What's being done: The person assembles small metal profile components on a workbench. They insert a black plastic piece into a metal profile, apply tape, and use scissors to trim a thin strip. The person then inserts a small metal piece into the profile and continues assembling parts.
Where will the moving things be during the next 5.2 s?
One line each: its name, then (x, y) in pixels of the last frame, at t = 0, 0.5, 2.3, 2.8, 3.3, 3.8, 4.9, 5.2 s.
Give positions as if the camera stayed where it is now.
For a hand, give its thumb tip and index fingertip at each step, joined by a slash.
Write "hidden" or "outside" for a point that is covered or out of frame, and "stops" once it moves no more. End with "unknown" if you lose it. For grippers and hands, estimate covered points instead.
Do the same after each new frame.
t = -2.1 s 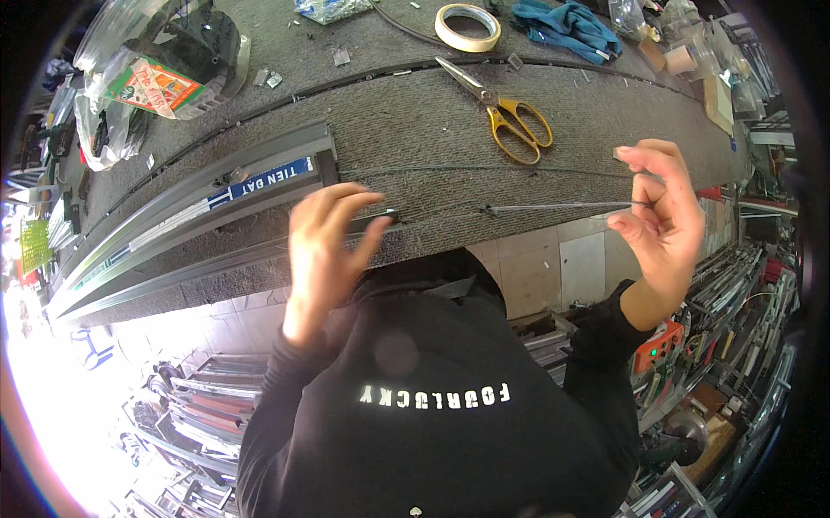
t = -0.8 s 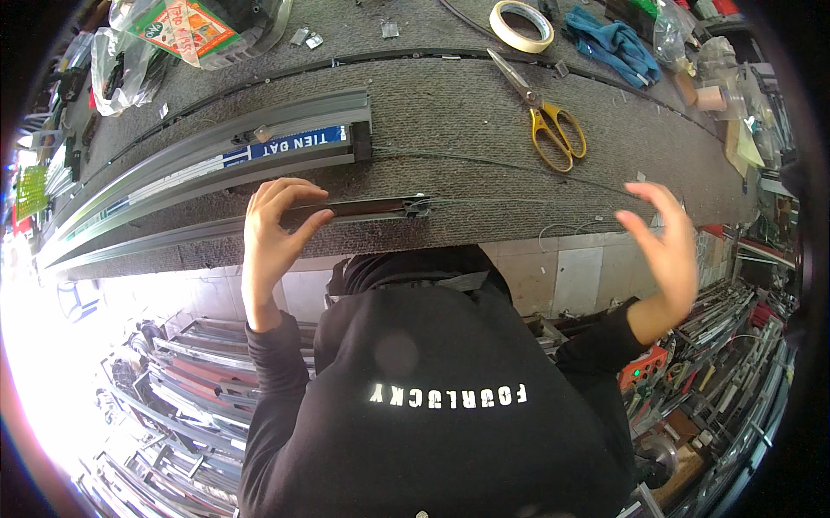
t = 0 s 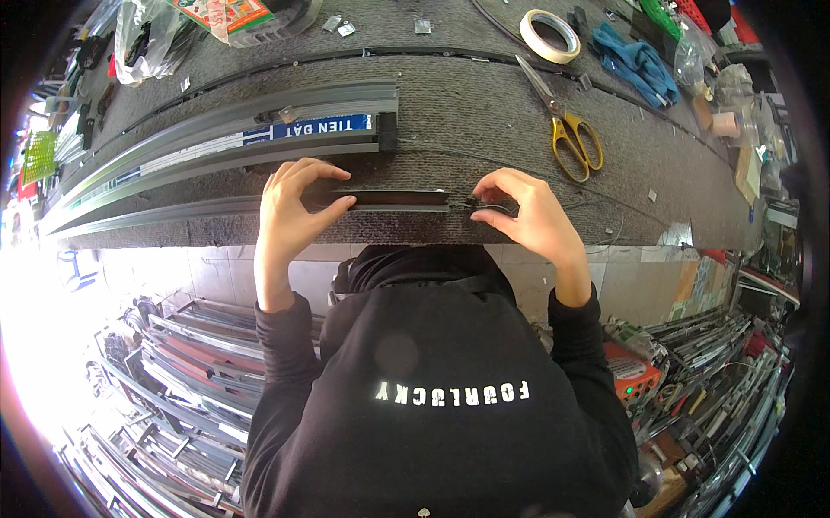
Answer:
yellow-handled scissors: (560, 118) (560, 118) (560, 118) (560, 118) (560, 118) (556, 116) (477, 212) (463, 214)
long narrow dark metal profile: (246, 205) (246, 204) (253, 212) (252, 211) (250, 204) (258, 198) (272, 190) (266, 192)
black plastic end piece: (464, 203) (452, 204) (440, 216) (447, 214) (459, 210) (464, 203) (450, 189) (449, 194)
left hand: (346, 200)/(340, 177) (409, 220)/(412, 185) (411, 242)/(442, 198) (406, 238)/(451, 205) (440, 224)/(421, 216) (448, 206)/(418, 210) (440, 217)/(408, 187) (438, 220)/(412, 192)
right hand: (477, 218)/(479, 194) (466, 220)/(469, 192) (417, 224)/(407, 227) (388, 234)/(383, 211) (371, 252)/(368, 221) (568, 152)/(583, 138) (485, 231)/(474, 243) (457, 248)/(459, 250)

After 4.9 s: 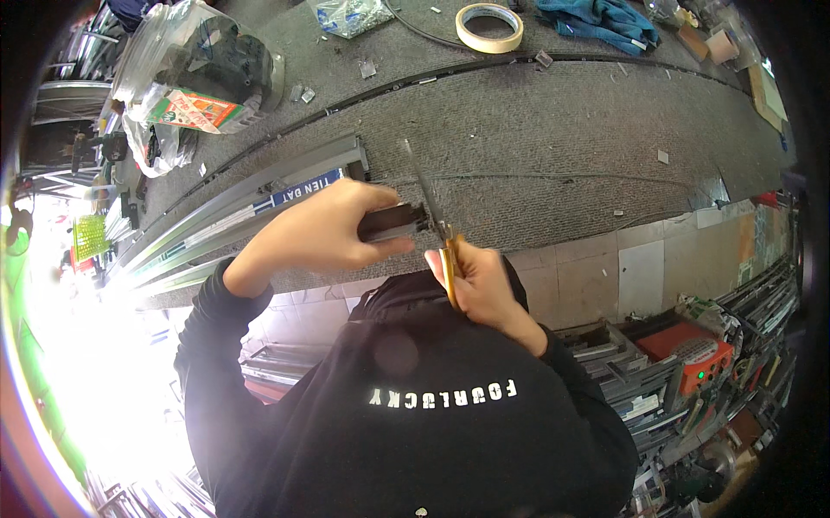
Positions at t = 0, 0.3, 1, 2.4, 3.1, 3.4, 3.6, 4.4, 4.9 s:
yellow-handled scissors: (444, 233) (438, 237) (633, 219) (577, 222) (472, 231) (517, 220) (473, 236) (559, 206) (738, 113)
long narrow dark metal profile: (259, 255) (255, 259) (257, 253) (263, 256) (265, 255) (267, 255) (266, 248) (272, 264) (277, 259)
black plastic end piece: (421, 216) (418, 221) (431, 210) (443, 218) (445, 214) (447, 214) (449, 209) (455, 227) (452, 216)
left hand: (405, 247)/(374, 226) (400, 250)/(377, 230) (416, 233)/(384, 219) (427, 233)/(406, 220) (432, 234)/(412, 221) (436, 230)/(420, 217) (435, 227)/(420, 213) (432, 245)/(456, 178) (430, 236)/(458, 197)
right hand: (458, 249)/(454, 262) (441, 269)/(449, 271) (579, 238)/(541, 219) (485, 258)/(487, 267) (463, 261)/(474, 273) (465, 259)/(472, 266) (462, 268)/(469, 271) (545, 245)/(547, 245) (724, 127)/(728, 134)

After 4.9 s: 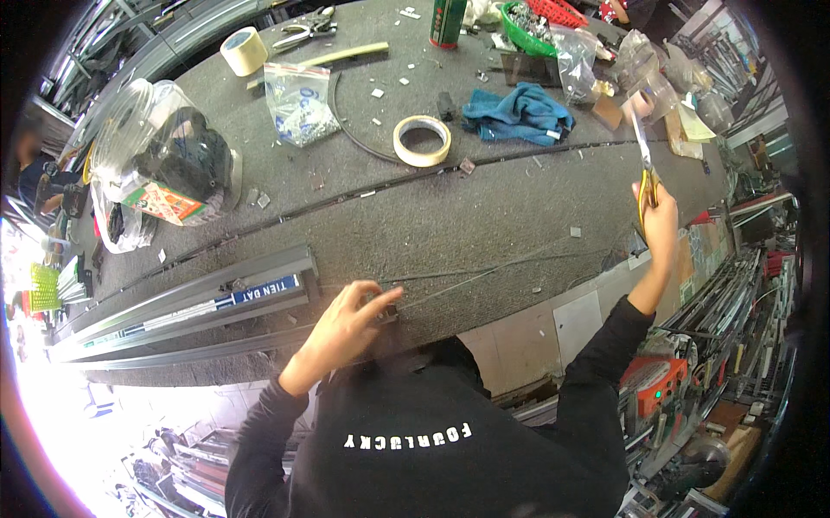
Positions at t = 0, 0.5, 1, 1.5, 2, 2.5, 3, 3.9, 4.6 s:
yellow-handled scissors: (647, 174) (572, 169) (578, 168) (593, 178) (436, 282) (521, 275) (514, 261) (548, 262) (154, 391)
long narrow dark metal profile: (233, 348) (223, 352) (221, 354) (225, 351) (228, 343) (213, 346) (193, 346) stops
black plastic end piece: (393, 312) (395, 314) (398, 315) (393, 315) (392, 313) (354, 319) (335, 319) (335, 319) hidden
thin dark cord: (499, 268) (492, 265) (492, 268) (485, 264) (407, 309) (407, 309) (407, 309) (407, 309) hidden
small metal piece: (237, 284) (237, 284) (237, 284) (237, 284) (237, 284) (237, 284) (237, 284) (252, 390) hidden
left hand: (374, 329)/(397, 296) (351, 337)/(351, 326) (354, 338)/(350, 329) (349, 336)/(347, 326) (346, 331)/(339, 326) (315, 336)/(301, 330) (250, 281)/(220, 276) (241, 363)/(253, 379) (203, 477)/(197, 464)
right hand: (634, 189)/(639, 192) (561, 178)/(566, 176) (568, 183)/(570, 176) (566, 178)/(562, 177) (434, 300)/(430, 291) (499, 285)/(495, 276) (497, 269)/(497, 268) (511, 258)/(513, 255) (147, 394)/(155, 393)

